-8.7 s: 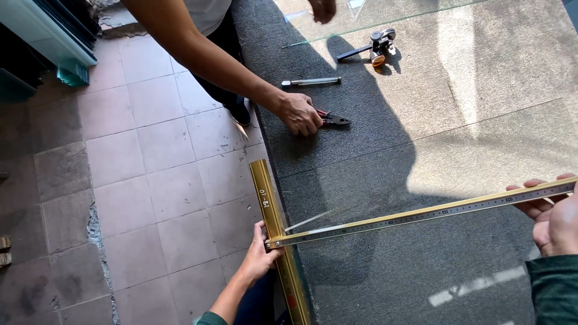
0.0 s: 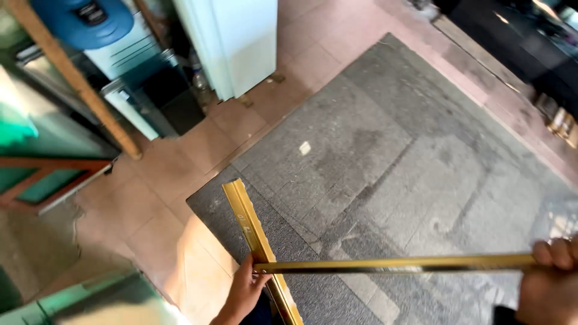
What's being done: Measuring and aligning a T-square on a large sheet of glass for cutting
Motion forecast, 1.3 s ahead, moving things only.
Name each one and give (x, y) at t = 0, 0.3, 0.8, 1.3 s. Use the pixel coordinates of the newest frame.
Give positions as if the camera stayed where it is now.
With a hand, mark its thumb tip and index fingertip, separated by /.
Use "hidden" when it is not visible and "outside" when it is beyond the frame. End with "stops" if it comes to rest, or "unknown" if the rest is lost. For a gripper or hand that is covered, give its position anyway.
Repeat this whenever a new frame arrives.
gold T-square glass cutter: (402, 265) (371, 184) (344, 149) (340, 143)
left hand: (273, 272)/(268, 259) (273, 244)/(240, 221) (280, 214)/(246, 201) (275, 205)/(242, 195)
right hand: outside/(573, 227) (480, 115)/(469, 124) (415, 82)/(407, 89) (410, 78)/(399, 85)

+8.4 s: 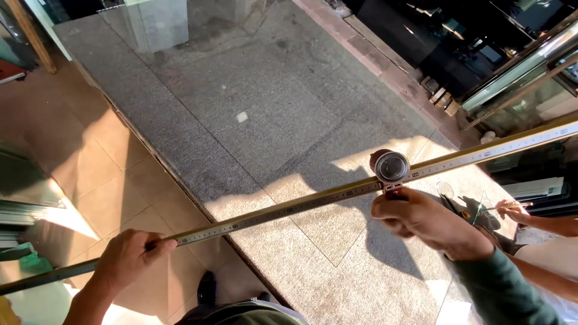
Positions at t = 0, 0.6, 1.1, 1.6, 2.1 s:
gold T-square glass cutter: (334, 195) (329, 205) (313, 216) (314, 218) (316, 223)
left hand: (174, 243)/(173, 250) (170, 240)/(158, 257) (168, 241)/(151, 259) (169, 244)/(152, 263) (172, 247)/(141, 267)
right hand: (373, 213)/(398, 215) (389, 196)/(378, 173) (350, 211)/(352, 194) (349, 215)/(350, 200) (358, 231)/(355, 205)

